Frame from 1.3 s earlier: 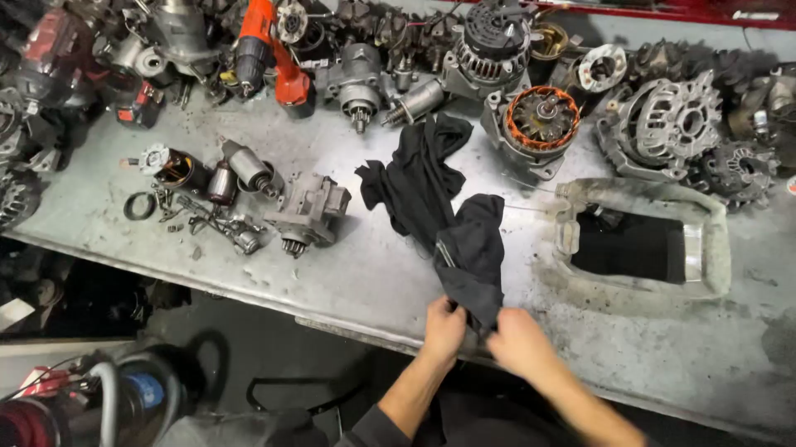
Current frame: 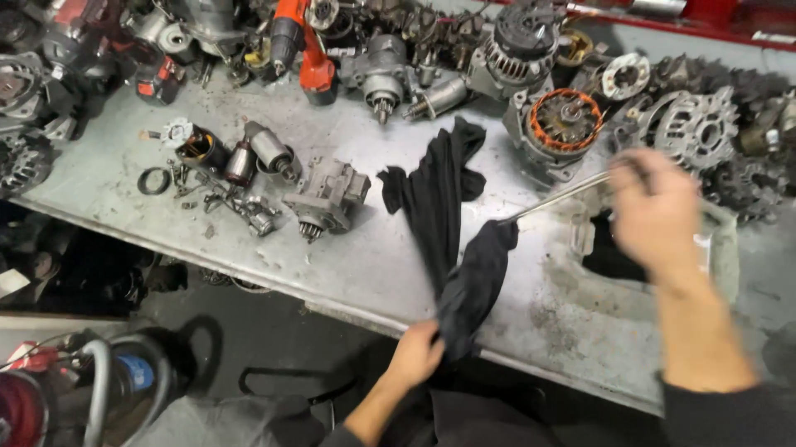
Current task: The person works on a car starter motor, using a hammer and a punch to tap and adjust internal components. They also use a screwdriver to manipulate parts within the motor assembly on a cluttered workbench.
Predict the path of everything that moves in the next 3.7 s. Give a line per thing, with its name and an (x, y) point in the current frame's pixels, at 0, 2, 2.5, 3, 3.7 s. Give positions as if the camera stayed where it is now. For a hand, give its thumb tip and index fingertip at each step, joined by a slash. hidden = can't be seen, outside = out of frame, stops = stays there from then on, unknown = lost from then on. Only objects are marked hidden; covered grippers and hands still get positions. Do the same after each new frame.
black rag: (454, 242) (423, 213) stops
small round metal part: hidden hidden hidden (596, 431) outside
right hand: (605, 175)/(603, 169) (586, 443)/(579, 426) outside outside outside

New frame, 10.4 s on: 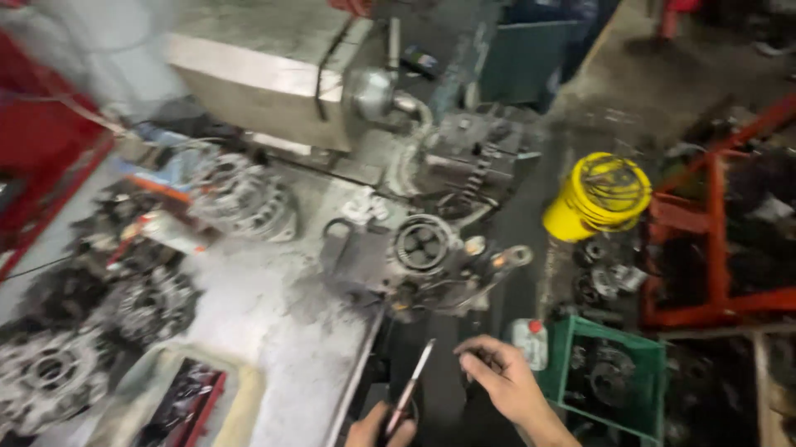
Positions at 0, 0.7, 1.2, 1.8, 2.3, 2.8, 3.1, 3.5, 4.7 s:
red-handled screwdriver: (408, 392) (449, 392) (401, 416) (338, 438) (337, 428) (348, 419) (351, 418) (357, 410) (379, 405)
starter motor: (438, 263) (438, 263) (438, 263) (418, 286) (413, 288) (415, 307) stops
left hand: (406, 424)/(401, 405) (457, 411)/(443, 417) (412, 440)/outside (365, 437)/(349, 433) (366, 423)/(353, 422) (366, 419)/(360, 432) (358, 417)/(354, 438) (364, 412)/(364, 443) (382, 403)/outside
right hand: (465, 359)/(458, 355) (508, 265)/(502, 265) (498, 300)/(451, 235) (474, 306)/(435, 273) (455, 302)/(428, 269) (451, 334)/(426, 291) (455, 334)/(435, 301) stops

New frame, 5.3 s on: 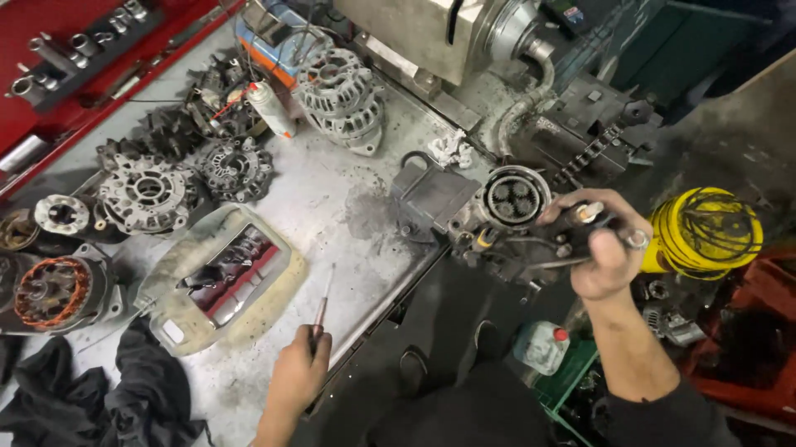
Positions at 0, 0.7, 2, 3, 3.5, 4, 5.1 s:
starter motor: (532, 226) (529, 205) (532, 248) (509, 263) (505, 252) (520, 233) (526, 243)
vise handle: (531, 288) (531, 288) hidden (534, 259) (592, 238) (552, 298) (538, 304)
left hand: (331, 338)/(322, 338) (325, 328)/(308, 330) (484, 283)/(474, 234) (479, 285)/(467, 242) (480, 282)/(468, 237) (485, 276)/(471, 229) (486, 286)/(476, 238)
right hand: (602, 240)/(568, 209) (639, 259)/(627, 240) (553, 255)/(578, 214) (537, 251)/(533, 257) (631, 196)/(612, 227) (511, 381)/(517, 383) (537, 291)/(532, 294)

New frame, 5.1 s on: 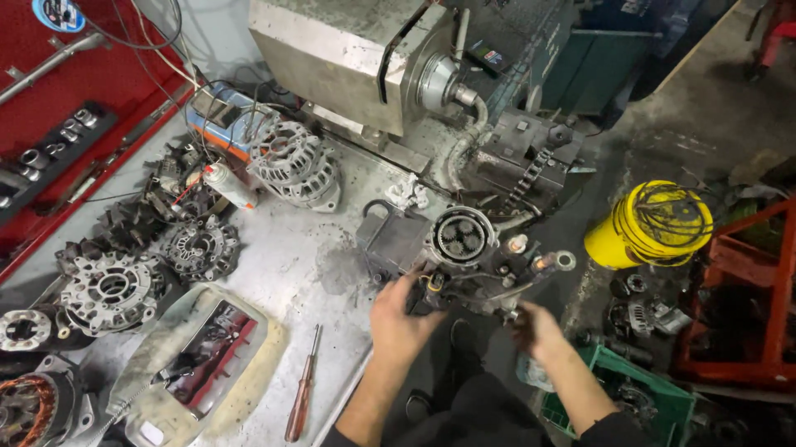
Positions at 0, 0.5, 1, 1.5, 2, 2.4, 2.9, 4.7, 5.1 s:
red-handled screwdriver: (303, 384) (303, 384) (303, 384) (303, 384) (303, 384) (303, 384) (303, 384) (232, 407) outside
starter motor: (479, 263) (476, 260) (483, 265) (476, 256) (477, 257) (473, 261) (457, 271) hidden (414, 268)
left hand: (443, 313)/(423, 269) (445, 307)/(421, 268) (442, 313)/(417, 277) (450, 295)/(413, 281) (450, 272)/(419, 256) (451, 273)/(426, 247) (437, 285)/(409, 246) (244, 440)/(232, 441) outside
right hand: (515, 304)/(510, 308) (534, 366)/(514, 357) (503, 285)/(513, 255) (503, 254)/(501, 254) (501, 256)/(511, 262) (505, 252)/(520, 268) (498, 242)/(499, 262) unknown

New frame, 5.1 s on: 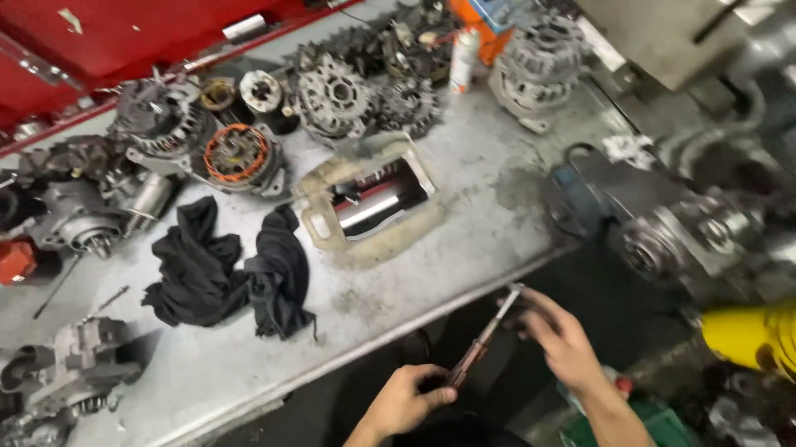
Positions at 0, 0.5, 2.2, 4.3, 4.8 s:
red-handled screwdriver: (479, 344) outside hidden hidden hidden
metal punch: hidden hidden (514, 153) outside outside
left hand: (453, 394)/(448, 376) outside (508, 133)/(540, 167) outside outside
right hand: (531, 314)/(518, 295) (575, 440)/(570, 441) unknown

